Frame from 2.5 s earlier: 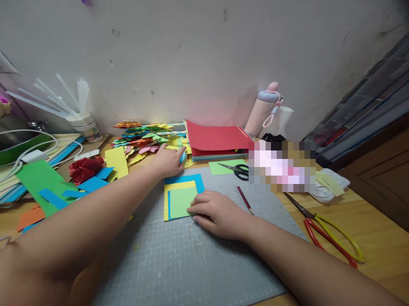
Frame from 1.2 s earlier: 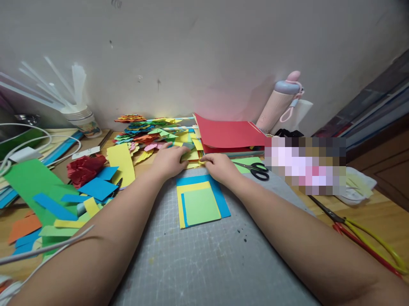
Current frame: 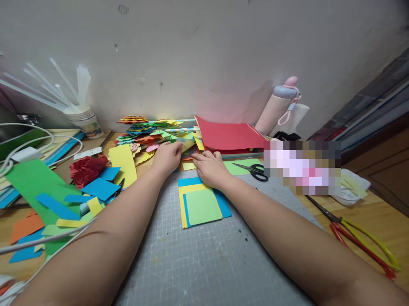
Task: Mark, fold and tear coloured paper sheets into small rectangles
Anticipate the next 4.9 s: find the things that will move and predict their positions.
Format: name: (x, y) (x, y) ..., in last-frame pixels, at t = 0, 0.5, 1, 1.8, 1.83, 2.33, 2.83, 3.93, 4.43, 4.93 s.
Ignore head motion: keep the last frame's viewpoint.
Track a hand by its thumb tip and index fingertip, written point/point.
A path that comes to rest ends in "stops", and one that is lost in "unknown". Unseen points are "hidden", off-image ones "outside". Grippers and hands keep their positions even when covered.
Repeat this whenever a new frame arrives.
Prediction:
purple-topped bunch of paper pieces: (190, 156) (191, 157) (188, 156) (193, 159) (193, 159) (196, 161) (198, 172) stops
left hand: (180, 149)/(184, 147) (175, 146)/(180, 143) (172, 146)/(180, 142) (169, 145)/(178, 140) (169, 146)/(177, 140) (179, 152)/(185, 152) (184, 156)/(185, 158) (183, 162)/(184, 153) (178, 156)/(182, 150) (174, 151)/(179, 146)
right hand: (199, 165)/(192, 163) (202, 170)/(198, 175) (200, 166)/(195, 166) (192, 165)/(186, 166) (193, 167)/(187, 168) (196, 185)/(182, 181) (287, 141)/(291, 145) (194, 146)/(193, 147) (181, 153)/(183, 154) (185, 169)/(192, 150)

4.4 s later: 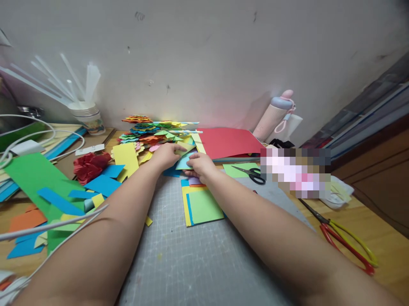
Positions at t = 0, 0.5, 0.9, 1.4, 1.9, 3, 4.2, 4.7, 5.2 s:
light blue paper sheet: (185, 162) (190, 163) (209, 162) (230, 217) (217, 301) outside outside outside outside
light green paper rectangle: hidden hidden (205, 178) (214, 236) (177, 218) stops
bunch of yellow, green and blue paper scraps: (187, 144) (186, 142) (187, 146) (185, 155) stops
left hand: (182, 157)/(185, 151) (178, 151)/(183, 148) (182, 164)/(187, 167) (218, 219)/(221, 197) outside outside outside outside outside
right hand: (185, 153)/(186, 155) (189, 169)/(196, 152) (211, 169)/(212, 156) (242, 237)/(230, 209) (229, 289)/(220, 280) outside/(168, 296) outside (185, 305)/(175, 300) (186, 303)/(176, 301)

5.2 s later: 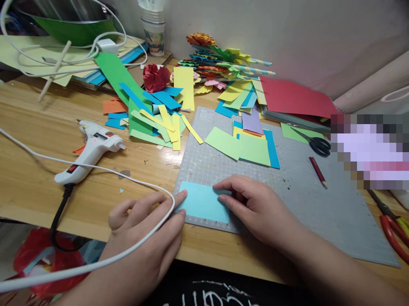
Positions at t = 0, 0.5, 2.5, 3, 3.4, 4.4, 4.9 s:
red pencil: (318, 171) (318, 171) (305, 161) (234, 224) (231, 226) stops
left hand: (179, 223)/(188, 217) (179, 224)/(186, 221) (186, 227)/(197, 211) (174, 236)/(193, 217) (183, 228)/(194, 209) stops
right hand: (223, 196)/(215, 192) (223, 196)/(215, 194) (291, 166)/(296, 170) (219, 223)/(214, 224) (217, 224)/(208, 223) (217, 223)/(209, 227) (216, 222)/(211, 227)

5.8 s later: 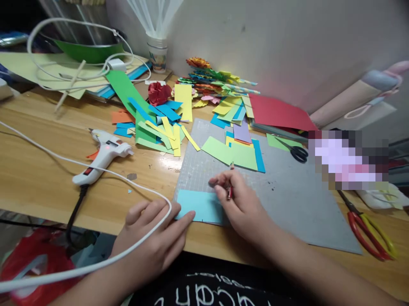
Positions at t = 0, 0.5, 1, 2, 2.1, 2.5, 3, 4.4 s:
light blue paper sheet: (201, 207) (200, 205) (194, 204) (188, 202) (188, 202) (187, 201) (187, 202) (272, 213)
red pencil: (230, 184) (217, 182) (213, 197) (209, 212) (208, 213) (207, 212) (207, 211) (311, 222)
left hand: (183, 227)/(194, 214) (185, 228)/(200, 210) (178, 232)/(187, 209) (175, 233)/(184, 211) (175, 233)/(184, 211) (175, 234)/(183, 211) (176, 233)/(184, 207) (260, 220)/(254, 223)
right hand: (217, 187)/(215, 184) (207, 205)/(209, 193) (203, 213)/(197, 206) (207, 222)/(188, 222) (207, 221)/(187, 222) (206, 220)/(180, 205) (203, 221)/(184, 213) (288, 233)/(303, 240)

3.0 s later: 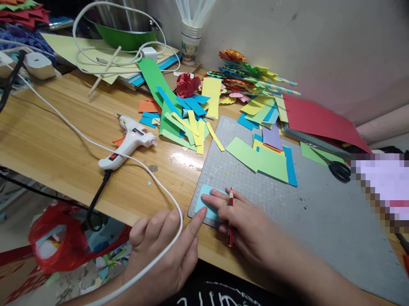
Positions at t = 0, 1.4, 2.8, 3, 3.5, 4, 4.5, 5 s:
light blue paper sheet: (208, 203) (311, 236) (292, 200) (290, 200) (289, 198) (288, 196) (312, 198) (301, 198)
red pencil: (230, 218) (368, 259) (320, 197) (319, 197) (316, 195) (317, 191) (373, 213) (334, 214)
left hand: (194, 235)/(206, 209) (294, 242)/(284, 243) (275, 226)/(286, 216) (267, 230)/(286, 217) (267, 228)/(287, 216) (269, 227)/(287, 211) (278, 227)/(286, 209) (276, 214)/(276, 207)
right hand: (223, 228)/(205, 215) (330, 264)/(354, 280) (299, 201)/(309, 200) (299, 202)/(309, 203) (298, 198)/(305, 201) (297, 196)/(304, 198) (321, 212)/(336, 209) (317, 230)/(302, 211)

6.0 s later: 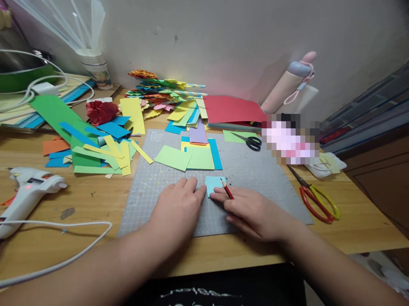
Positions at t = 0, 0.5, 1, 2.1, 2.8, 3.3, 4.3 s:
red pencil: (229, 191) (226, 189) (232, 170) (224, 166) (232, 163) (232, 196) (253, 197)
right hand: (230, 217)/(220, 212) (232, 209)/(223, 210) (216, 186)/(222, 177) (213, 182)/(217, 177) (219, 180)/(219, 175) (227, 213)/(210, 200) (250, 210)/(237, 203)

